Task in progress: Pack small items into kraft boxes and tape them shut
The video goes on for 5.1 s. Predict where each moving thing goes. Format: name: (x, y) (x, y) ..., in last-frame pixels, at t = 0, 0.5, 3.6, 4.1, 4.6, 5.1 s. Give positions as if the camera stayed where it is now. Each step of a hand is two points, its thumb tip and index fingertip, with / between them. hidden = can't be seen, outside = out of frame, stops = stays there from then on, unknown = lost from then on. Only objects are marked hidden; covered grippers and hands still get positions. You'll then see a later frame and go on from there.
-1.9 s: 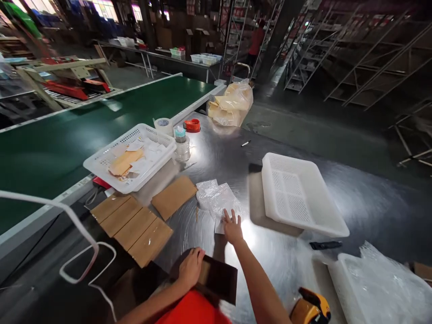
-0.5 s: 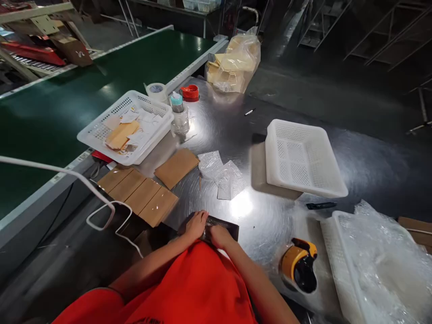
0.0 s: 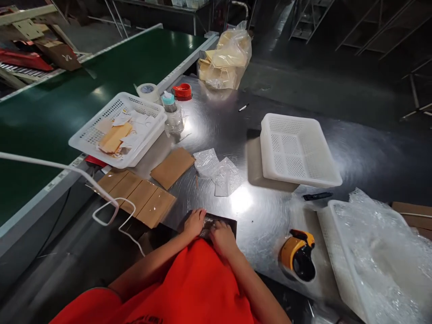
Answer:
small kraft box: (217, 229) (214, 231) (219, 231) (218, 241) (215, 239) (212, 238)
yellow tape dispenser: (298, 255) (298, 255) (263, 244) (223, 234) stops
left hand: (203, 210)/(205, 213) (207, 213)/(207, 210) (214, 219)/(212, 211) (210, 224)/(213, 216) unknown
right hand: (213, 231)/(211, 230) (226, 230)/(230, 220) (261, 251)/(255, 254) (238, 236)/(241, 245) (237, 232)/(245, 243) (237, 232)/(246, 243)

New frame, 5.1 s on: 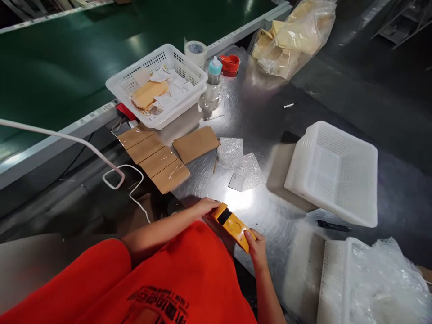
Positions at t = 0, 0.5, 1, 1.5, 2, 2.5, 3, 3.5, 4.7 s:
yellow tape dispenser: (234, 227) (233, 226) (233, 227) (232, 227) (232, 226) (232, 227) (257, 258) (255, 256) (214, 211)
left hand: (225, 204)/(222, 211) (215, 205)/(215, 211) (211, 204)/(212, 208) (214, 208)/(215, 207) (209, 229)/(217, 204) (217, 228)/(226, 206) (212, 228)/(222, 205) (231, 236)/(240, 222) unknown
right hand: (245, 230)/(249, 242) (243, 227)/(247, 241) (243, 227)/(251, 242) (243, 227)/(248, 241) (243, 226)/(250, 241) (241, 225)/(245, 239) (265, 260)/(270, 274) (262, 258)/(263, 269) (222, 212)/(228, 221)

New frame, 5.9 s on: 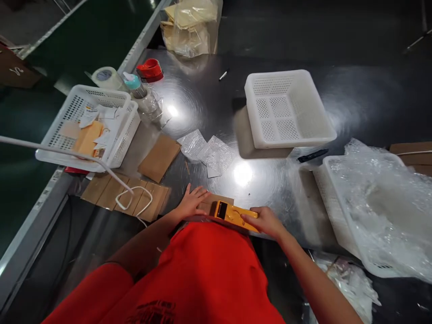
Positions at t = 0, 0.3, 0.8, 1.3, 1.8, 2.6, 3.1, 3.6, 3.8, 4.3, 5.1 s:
small kraft box: (213, 206) (213, 207) (215, 208) (215, 210) (214, 209) (200, 208) (204, 208) (207, 208) stops
yellow tape dispenser: (234, 216) (235, 215) (236, 215) (269, 222) (268, 223) (234, 212) (232, 206) (238, 210) (238, 209) (248, 220) (236, 210)
left hand: (205, 214)/(211, 194) (205, 214)/(211, 194) (212, 217)/(215, 194) (209, 217)/(216, 195) (224, 215)/(230, 195) (202, 225)/(204, 190) (211, 222)/(214, 196) (210, 220)/(213, 197) (210, 220)/(215, 195) (206, 222)/(216, 195) (212, 218)/(217, 198)
right hand: (241, 214)/(251, 224) (241, 213)/(251, 222) (239, 213)/(249, 221) (266, 220)/(273, 228) (266, 219)/(271, 226) (238, 209)/(252, 214) (232, 195)/(243, 201) (230, 192)/(239, 189) (232, 193)/(240, 192) (253, 215)/(262, 223) (225, 197)/(235, 198)

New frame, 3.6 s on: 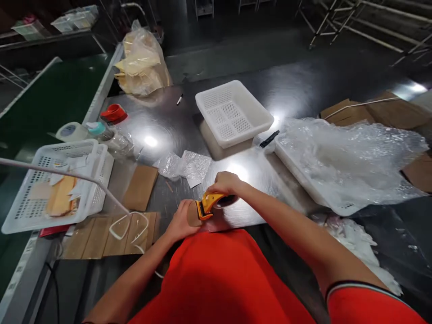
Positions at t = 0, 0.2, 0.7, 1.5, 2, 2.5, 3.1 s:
small kraft box: (193, 214) (192, 211) (192, 211) (195, 210) (197, 191) (199, 208) (176, 215)
yellow tape dispenser: (214, 202) (214, 201) (232, 212) (215, 209) (250, 167) (268, 185) (273, 176)
left hand: (200, 224)/(197, 201) (200, 224)/(197, 200) (196, 227)/(198, 199) (201, 222)/(202, 202) (204, 205)/(196, 179) (204, 223)/(201, 187) (122, 222)/(111, 217)
right hand: (207, 191)/(216, 187) (209, 191)/(218, 189) (234, 204)/(246, 209) (206, 198)/(217, 196) (241, 177)/(250, 181) (253, 190)/(255, 183) (183, 205)/(192, 203)

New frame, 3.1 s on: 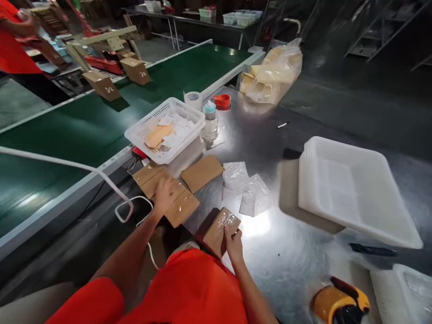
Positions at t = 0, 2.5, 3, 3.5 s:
small kraft box: (221, 231) (206, 221) stops
small kraft box: hidden (248, 240) (249, 249) (249, 259)
left hand: (176, 191)/(172, 179) (244, 234)/(237, 220) unknown

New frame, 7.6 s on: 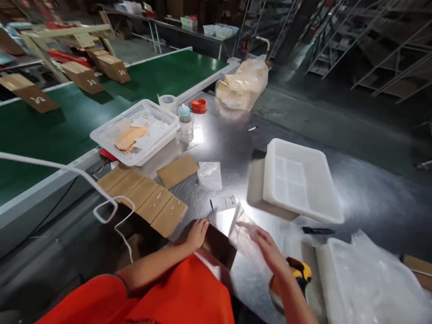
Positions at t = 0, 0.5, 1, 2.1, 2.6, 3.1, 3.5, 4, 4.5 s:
small bubble wrap piece: (247, 236) (208, 254) hidden (214, 247) (212, 247) hidden hidden hidden hidden
left hand: (205, 222)/(210, 223) (204, 221)/(209, 224) (205, 222)/(210, 224) (205, 222)/(209, 224) (207, 236)/(209, 216) (206, 241)/(209, 233) (201, 242)/(211, 229) (195, 251)/(209, 241) (198, 255)/(211, 248)
right hand: (248, 232)/(239, 226) (215, 256)/(210, 252) unknown

